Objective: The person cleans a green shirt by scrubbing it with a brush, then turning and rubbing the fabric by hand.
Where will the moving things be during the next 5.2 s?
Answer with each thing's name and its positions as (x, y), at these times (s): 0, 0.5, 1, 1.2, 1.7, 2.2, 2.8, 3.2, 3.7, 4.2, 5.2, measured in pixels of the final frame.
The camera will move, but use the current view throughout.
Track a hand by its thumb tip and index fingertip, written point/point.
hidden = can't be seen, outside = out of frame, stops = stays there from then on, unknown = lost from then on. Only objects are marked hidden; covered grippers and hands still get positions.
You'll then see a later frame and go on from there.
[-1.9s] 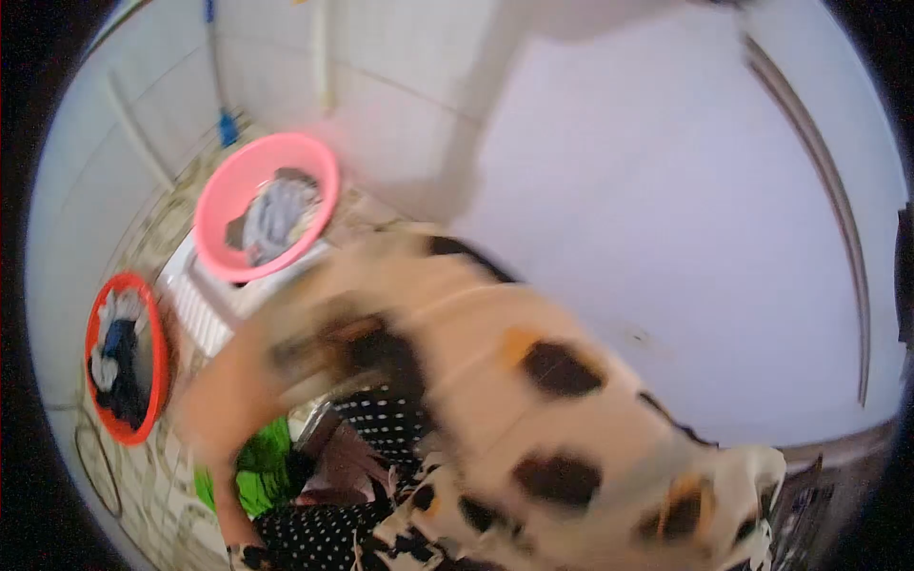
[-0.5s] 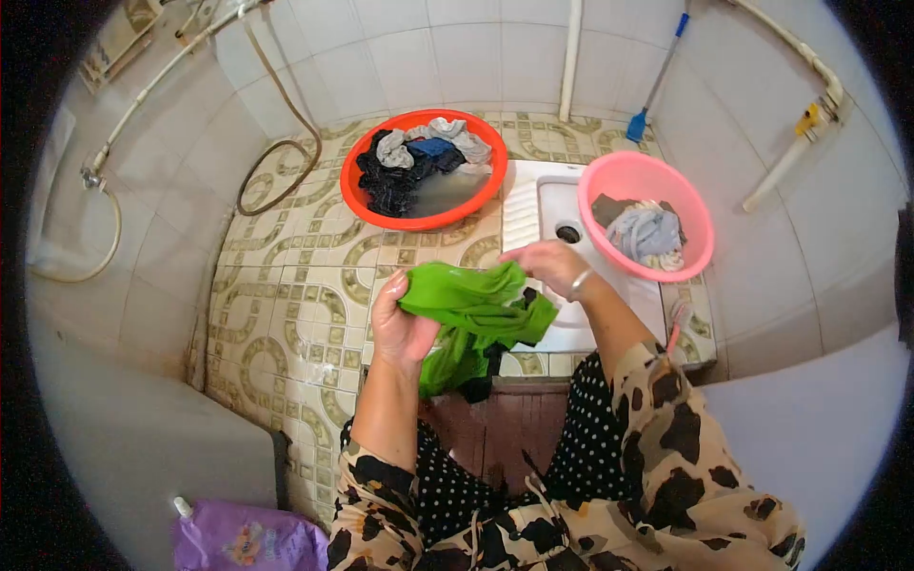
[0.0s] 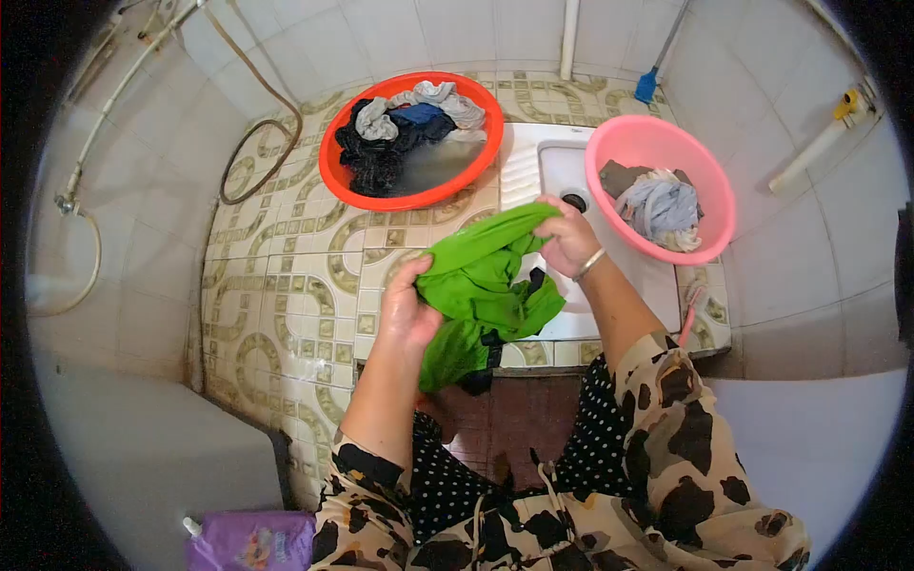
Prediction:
green shirt with black trim: (483, 288) (501, 318) (527, 303) (495, 308) (538, 296) (507, 299) (505, 295) (525, 301) (515, 300) (503, 304) (472, 302)
left hand: (420, 255)/(442, 247) (467, 259)/(487, 261) (438, 276)/(461, 272) (437, 256)/(463, 267) (457, 268)/(479, 265) (456, 250)/(492, 257) (493, 279)/(486, 268) (455, 257)/(476, 264) (489, 253)/(520, 256) (493, 273)/(498, 279) (427, 250)/(437, 255)
right hand: (530, 240)/(515, 217) (481, 265)/(492, 264) (437, 317)/(448, 319) (481, 255)/(494, 266) (435, 295)/(454, 298) (527, 221)/(535, 235) (528, 199)/(521, 205) (430, 325)/(440, 323) (511, 216)/(517, 236) (492, 243)/(494, 256) (530, 208)/(513, 204)

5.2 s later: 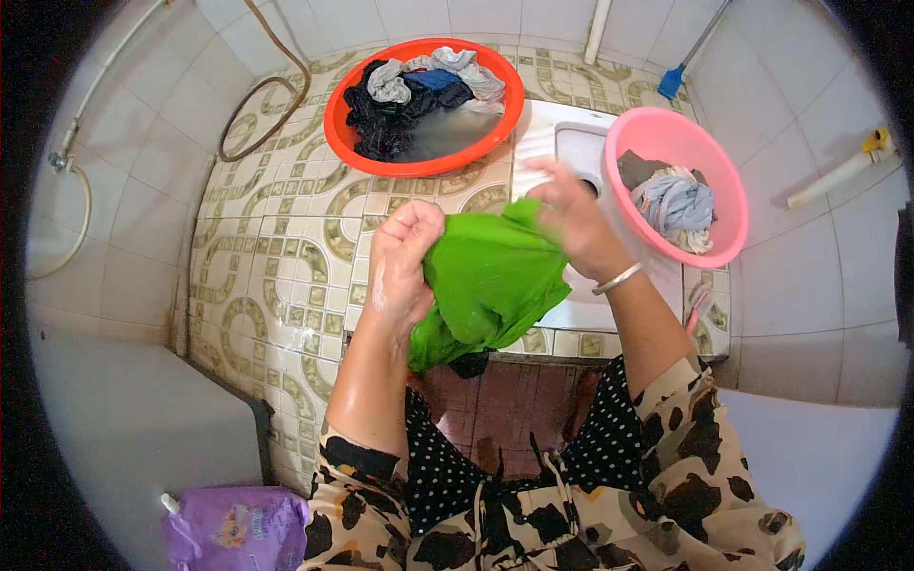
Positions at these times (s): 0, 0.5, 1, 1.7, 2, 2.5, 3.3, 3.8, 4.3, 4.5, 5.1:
green shirt with black trim: (486, 285) (532, 288) (514, 296) (479, 277) (534, 279) (539, 281) (517, 313) (495, 295) (509, 268) (481, 279) (548, 276)
left hand: (442, 222)/(452, 228) (439, 250)/(462, 256) (494, 233)/(520, 255) (379, 218)/(410, 206) (441, 238)/(462, 233) (459, 228)/(481, 241) (487, 235)/(509, 235) (435, 217)/(436, 246) (461, 278)/(455, 269) (411, 228)/(421, 215) (461, 239)/(484, 239)
right hand: (559, 187)/(538, 182) (436, 300)/(442, 295) (505, 217)/(517, 226) (535, 254)/(535, 239) (426, 295)/(434, 296) (442, 294)/(441, 291) (463, 232)/(477, 251) (510, 239)/(524, 241) (603, 152)/(585, 155) (545, 220)/(545, 201) (441, 263)/(455, 268)

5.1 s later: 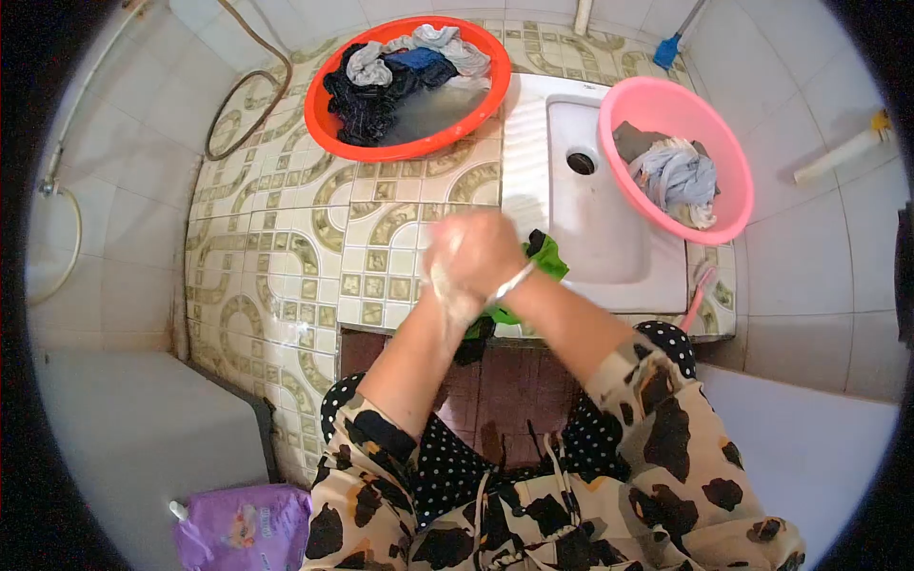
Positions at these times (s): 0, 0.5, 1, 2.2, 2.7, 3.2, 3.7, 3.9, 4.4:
green shirt with black trim: (540, 260) (481, 271) (522, 270) (467, 287) (480, 252) (496, 307) (450, 284) (473, 263) (507, 274)
left hand: (446, 224)/(471, 222) (411, 192)/(442, 205) (436, 214)/(451, 216) (437, 219)/(443, 227) (417, 203)/(437, 195) (447, 222)/(468, 222) (391, 191)/(414, 212) (452, 255)/(443, 247) (408, 218)/(427, 217)
right hand: (422, 253)/(439, 256) (494, 200)/(510, 213) (411, 314)/(407, 301) (493, 236)/(479, 225) (529, 169)/(519, 162) (446, 241)/(460, 243) (467, 262)/(465, 251) (535, 180)/(515, 164) (396, 297)/(396, 283)

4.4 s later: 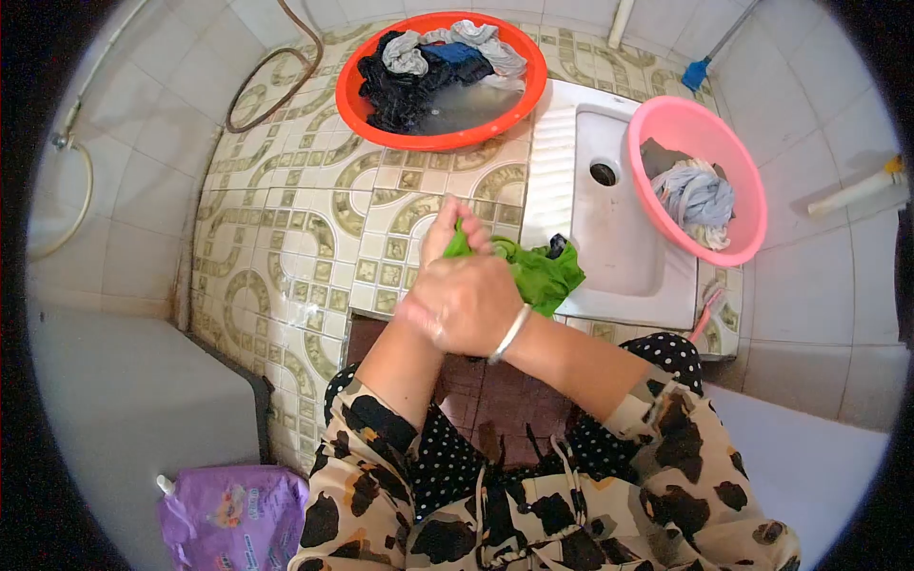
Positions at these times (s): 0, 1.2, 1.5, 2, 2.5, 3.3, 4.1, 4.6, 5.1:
green shirt with black trim: (537, 273) (526, 302) (543, 269) (497, 270) (487, 250) (516, 306) (541, 264) (516, 290) (500, 294)
left hand: (440, 208)/(460, 209) (476, 214)/(500, 218) (439, 208)/(449, 232) (443, 174)/(479, 179) (398, 215)/(407, 180) (475, 202)/(501, 208) (441, 209)/(461, 219) (467, 198)/(486, 225) (468, 211)/(495, 216)
right hand: (428, 285)/(429, 271) (478, 217)/(490, 234) (426, 297)/(436, 288) (494, 194)/(484, 211) (561, 188)/(563, 164) (481, 224)/(489, 231) (427, 296)/(440, 292) (497, 209)/(507, 218) (482, 261)/(480, 246)

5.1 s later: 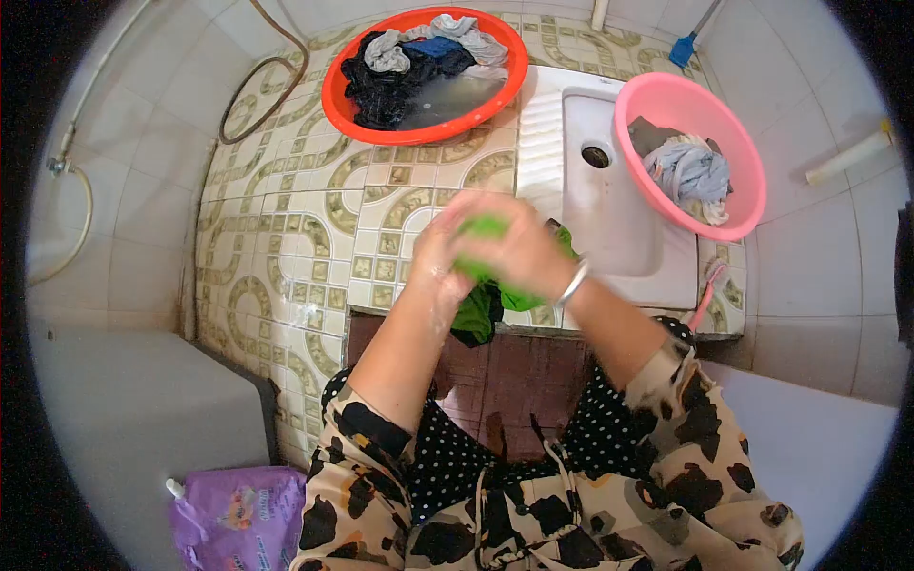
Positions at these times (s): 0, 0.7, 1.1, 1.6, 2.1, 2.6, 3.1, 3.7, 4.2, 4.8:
green shirt with black trim: (486, 278) (498, 258) (484, 261) (493, 223) (510, 278) (485, 255) (515, 283) (502, 257) (454, 231) (484, 224)
left hand: (451, 199)/(479, 202) (440, 196)/(479, 205) (459, 208)/(463, 200) (413, 194)/(439, 171) (469, 202)/(490, 208) (404, 171)/(423, 188) (460, 203)/(486, 200) (518, 272)/(510, 244) (374, 182)/(426, 166) (419, 186)/(457, 182)
right hand: (459, 244)/(457, 229) (528, 190)/(533, 191) (501, 219)/(477, 195) (562, 143)/(551, 133) (466, 198)/(477, 211) (492, 200)/(496, 198) (446, 214)/(466, 219) (465, 170)/(480, 181) (503, 236)/(499, 220) (500, 165)/(495, 149)

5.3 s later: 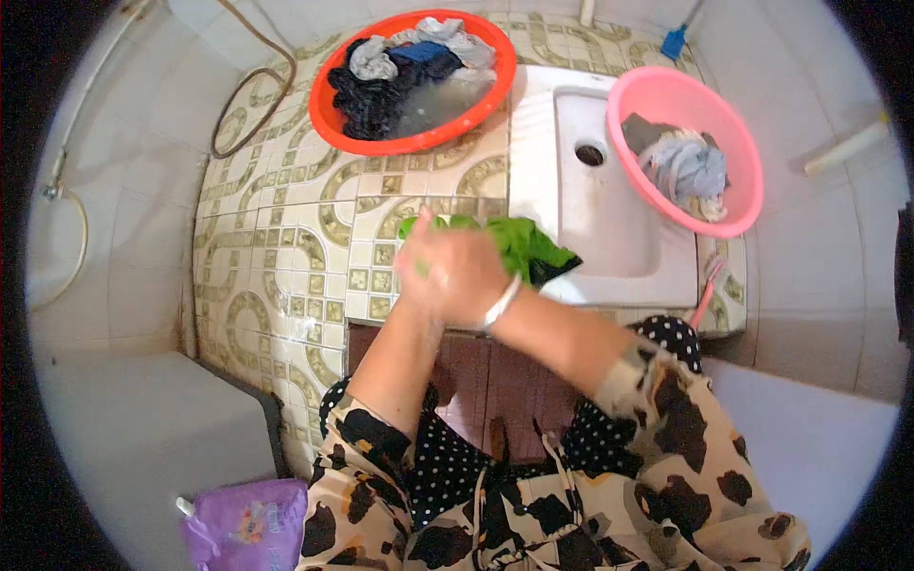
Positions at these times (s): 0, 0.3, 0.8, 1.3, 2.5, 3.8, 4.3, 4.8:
green shirt with black trim: (517, 247) (462, 251) (488, 240) (499, 251) (477, 244) (465, 224) (485, 228) (533, 240)
left hand: (425, 227)/(447, 223) (407, 196)/(447, 200) (396, 209)/(430, 208) (418, 216)/(446, 229) (406, 194)/(447, 197) (380, 196)/(408, 195) (404, 190)/(443, 191) (447, 206)/(471, 202)
right hand: (412, 264)/(423, 263) (474, 170)/(486, 185) (403, 240)/(410, 236) (389, 278)/(400, 277) (485, 194)/(476, 173) (556, 128)/(547, 131) (508, 158)/(504, 151) (435, 230)/(450, 232)

